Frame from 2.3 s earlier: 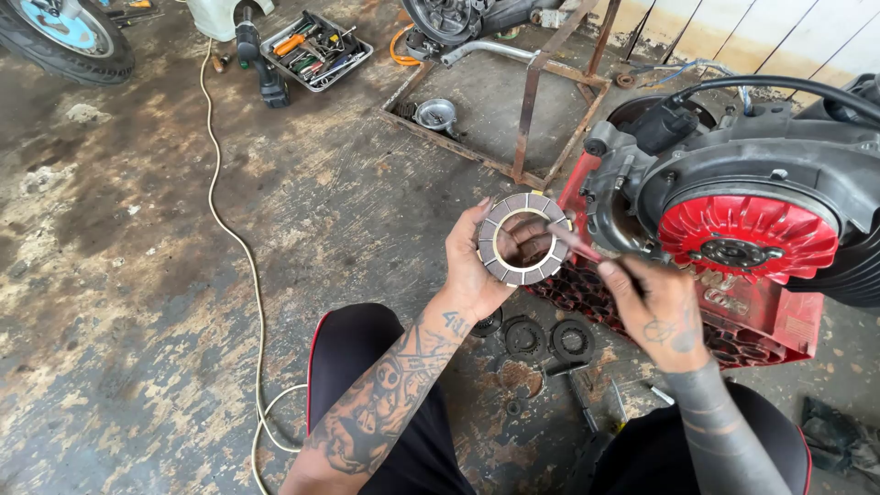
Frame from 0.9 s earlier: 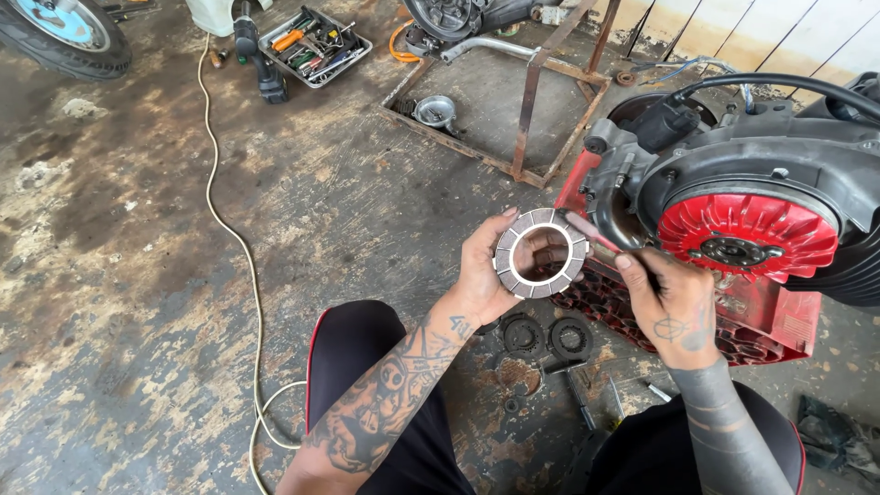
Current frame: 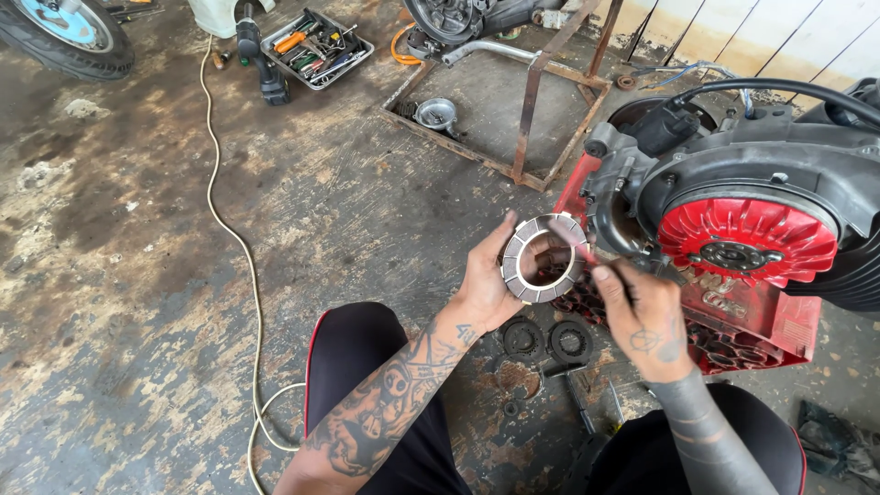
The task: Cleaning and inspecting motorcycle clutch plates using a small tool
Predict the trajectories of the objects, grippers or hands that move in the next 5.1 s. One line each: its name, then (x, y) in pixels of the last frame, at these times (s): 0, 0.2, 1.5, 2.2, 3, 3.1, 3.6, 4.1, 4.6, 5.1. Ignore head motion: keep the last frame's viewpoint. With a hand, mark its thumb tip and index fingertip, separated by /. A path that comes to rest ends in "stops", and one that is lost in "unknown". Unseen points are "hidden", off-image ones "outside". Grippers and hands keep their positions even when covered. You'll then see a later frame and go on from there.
segmented clutch friction plate: (545, 258) (546, 258) (533, 252) (519, 243) (488, 224) (486, 222) (493, 225) (493, 224) (501, 225) (517, 237)
red toothbrush: (588, 252) (586, 246) (543, 267) (533, 282) (525, 286) (539, 267) (529, 277) (556, 266) (575, 257) (569, 265)
left hand: (510, 218)/(559, 223) (515, 219)/(562, 228) (498, 217)/(542, 237) (479, 206)/(536, 185) (432, 201)/(486, 169) (432, 200)/(484, 167) (438, 200)/(495, 169) (436, 197)/(503, 174) (445, 192)/(517, 176) (468, 188)/(538, 193)
right hand: (606, 264)/(600, 295) (601, 263)/(592, 292) (567, 283)/(569, 304) (556, 295)/(565, 325) (554, 297)/(551, 329) (560, 288)/(566, 316) (555, 292)/(558, 328) (573, 285)/(587, 311) (593, 270)/(599, 303) (590, 280)/(595, 295)

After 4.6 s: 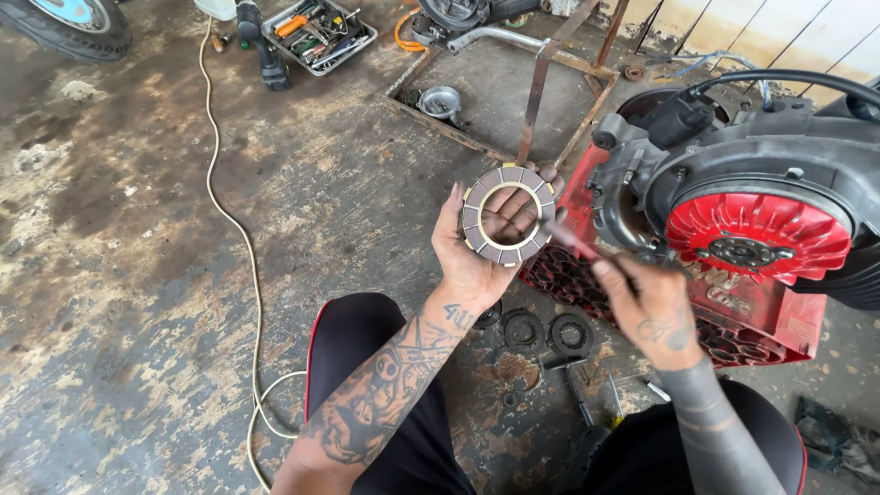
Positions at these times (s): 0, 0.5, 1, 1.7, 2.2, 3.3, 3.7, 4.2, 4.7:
segmented clutch friction plate: (509, 214) (525, 227) (531, 232) (549, 248) (553, 256) (550, 255) (533, 246) (520, 235) (497, 222)
red toothbrush: (583, 249) (577, 256) (607, 243) (618, 238) (608, 239) (558, 267) (547, 274) (535, 278) (536, 280)
left hand: (451, 180)/(526, 165) (476, 177)/(547, 183) (487, 193)/(564, 189) (516, 205)/(575, 212) (521, 206)/(573, 219) (533, 215)/(554, 236) (507, 197)/(533, 231) (481, 186)/(528, 207) (448, 193)/(499, 164)
right hand: (602, 262)/(607, 296) (599, 272)/(603, 288) (623, 261)/(625, 268) (636, 256)/(637, 258) (637, 250)/(628, 275) (590, 279)/(591, 305) (572, 281)/(580, 314) (560, 289)/(567, 321) (560, 292)/(560, 327)

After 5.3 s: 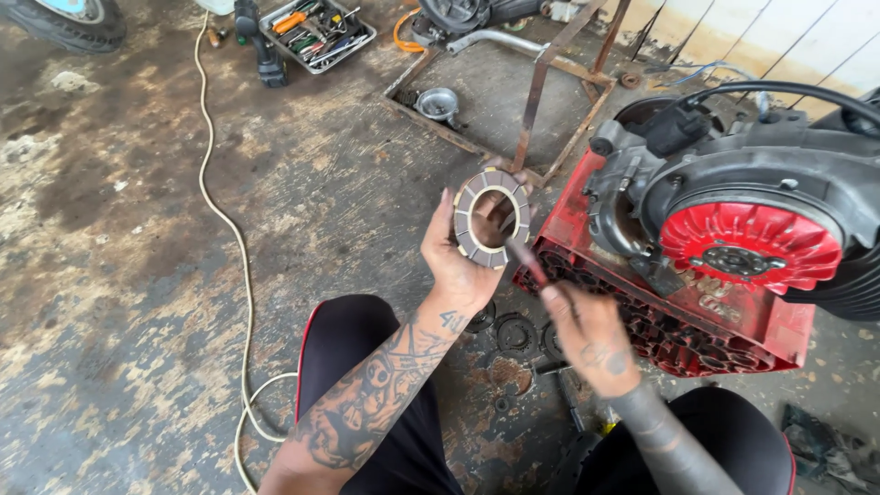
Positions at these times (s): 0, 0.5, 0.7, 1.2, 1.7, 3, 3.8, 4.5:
segmented clutch friction plate: (492, 220) (492, 218) (500, 223) (518, 227) (527, 237) (547, 257) (553, 259) (477, 203)
red toothbrush: (533, 269) (551, 261) (541, 273) (588, 245) (604, 244) (623, 237) (592, 254) hidden
left hand: (445, 187)/(491, 165) (439, 174)/(488, 181) (451, 169)/(502, 179) (474, 187)/(520, 191) (489, 189)/(536, 206) (515, 207)/(577, 223) (534, 222)/(561, 230) (425, 169)/(478, 162)
right hand: (555, 287)/(544, 319) (567, 275)/(572, 304) (565, 288)/(573, 320) (608, 262)/(617, 299) (621, 263)/(619, 285) (637, 258)/(639, 273) (605, 267)/(603, 302) (619, 288)/(623, 270)

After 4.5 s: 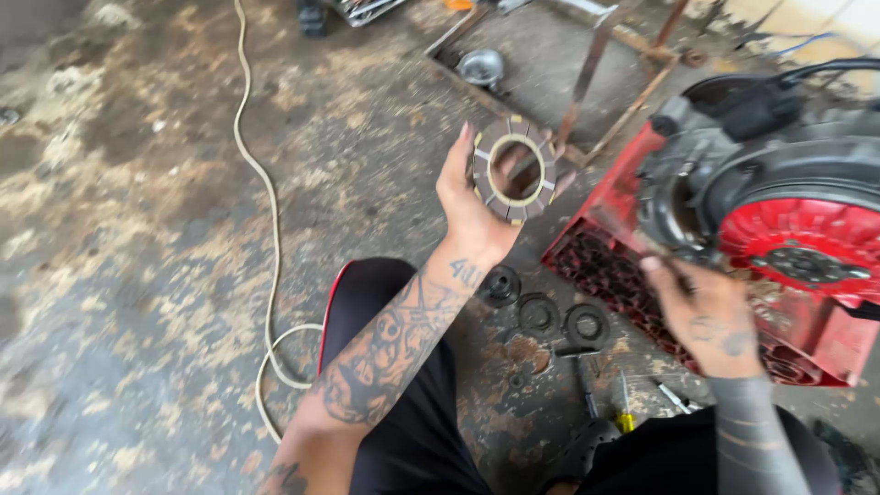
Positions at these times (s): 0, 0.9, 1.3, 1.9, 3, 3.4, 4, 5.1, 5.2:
segmented clutch friction plate: (514, 169) (504, 305) (559, 242) (524, 352) (525, 334) (519, 341) stops
red toothbrush: hidden (580, 274) (636, 243) (566, 324) (564, 321) (554, 330) stops
dark clutch basket with geared hub: (499, 286) (499, 286) (499, 286) (512, 318) (522, 325) (519, 337) stops
left hand: (463, 129)/(520, 125) (518, 265)/(506, 278) (556, 187)/(550, 203) (500, 329)/(495, 336) (494, 315)/(492, 307) (496, 335)/(493, 324) stops
right hand: (652, 272)/(657, 253) (579, 301)/(578, 314) (596, 275)/(596, 273) (548, 352)/(551, 356) (549, 341)/(552, 347) (544, 347)/(549, 353) (541, 342)/(550, 343) (537, 348)/(552, 356) (538, 351)/(553, 361)

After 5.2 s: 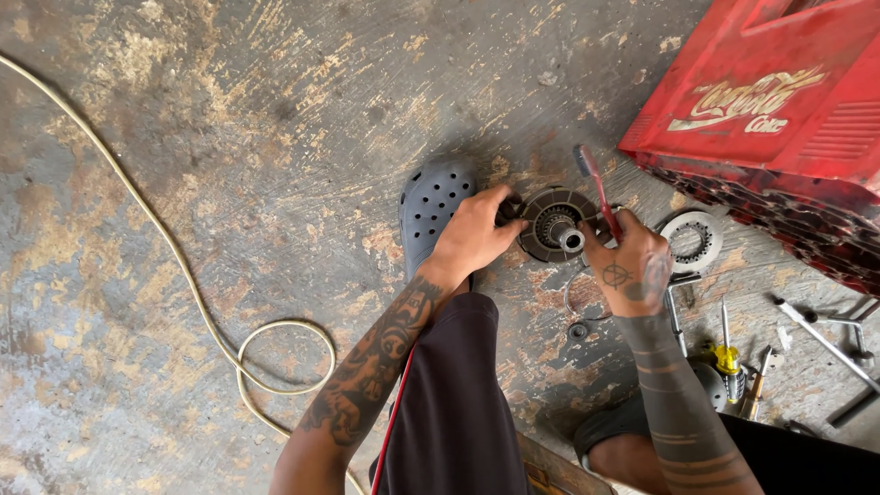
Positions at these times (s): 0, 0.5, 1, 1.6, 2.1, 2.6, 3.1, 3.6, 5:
segmented clutch friction plate: (558, 224) (558, 226) (566, 228) (558, 235) (544, 242) (540, 241) (540, 238) (541, 222) (573, 221)
red toothbrush: (601, 193) (622, 192) (614, 187) (602, 177) (586, 178) (575, 188) (592, 192) (592, 175) (674, 242)
dark clutch basket with geared hub: (557, 224) (559, 228) (562, 241) (557, 240) (546, 241) (543, 240) (542, 238) (542, 223) (573, 221)
left hand: (522, 221)/(515, 200) (528, 224)/(529, 185) (540, 252)/(541, 220) (519, 246)/(531, 208) (512, 232)/(524, 201) (514, 231)/(525, 196) (518, 233)/(521, 200) (512, 225)/(516, 190) (514, 209)/(517, 171)
right hand: (585, 223)/(606, 235) (586, 218)/(594, 221) (582, 217)/(589, 212) (582, 210)/(588, 201) (573, 213)/(577, 206) (566, 210)/(580, 211) (575, 224)/(579, 236) (571, 202)/(574, 205) (647, 262)/(670, 259)

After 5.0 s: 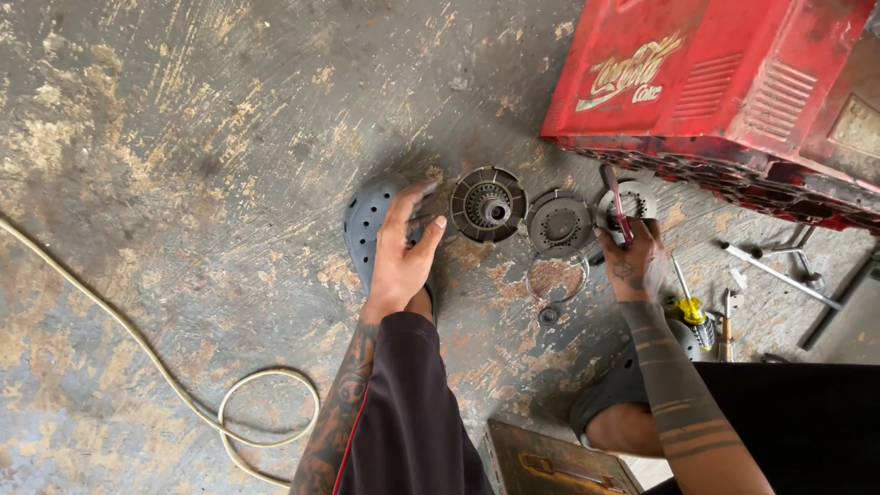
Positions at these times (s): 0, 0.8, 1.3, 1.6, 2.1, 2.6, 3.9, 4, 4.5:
red toothbrush: (619, 206) (666, 260) (725, 405) outside (571, 431) (498, 432) (477, 411) (470, 406) (549, 353)
steel clutch plate with inner teeth: (627, 209) (613, 327) outside outside hidden outside outside outside outside
left hand: (441, 218)/(434, 181) (236, 298)/(215, 263) outside outside/(641, 494) outside (405, 482)/(505, 424) (299, 478)/(382, 338) (293, 478)/(380, 347) (393, 429)/(436, 367)
right hand: (599, 231)/(619, 223) (652, 292)/(642, 304) (651, 456)/(630, 428) outside (617, 486)/(619, 441) (540, 465)/(546, 448) (510, 438)/(511, 426) (520, 424)/(521, 409) (581, 398)/(578, 384)

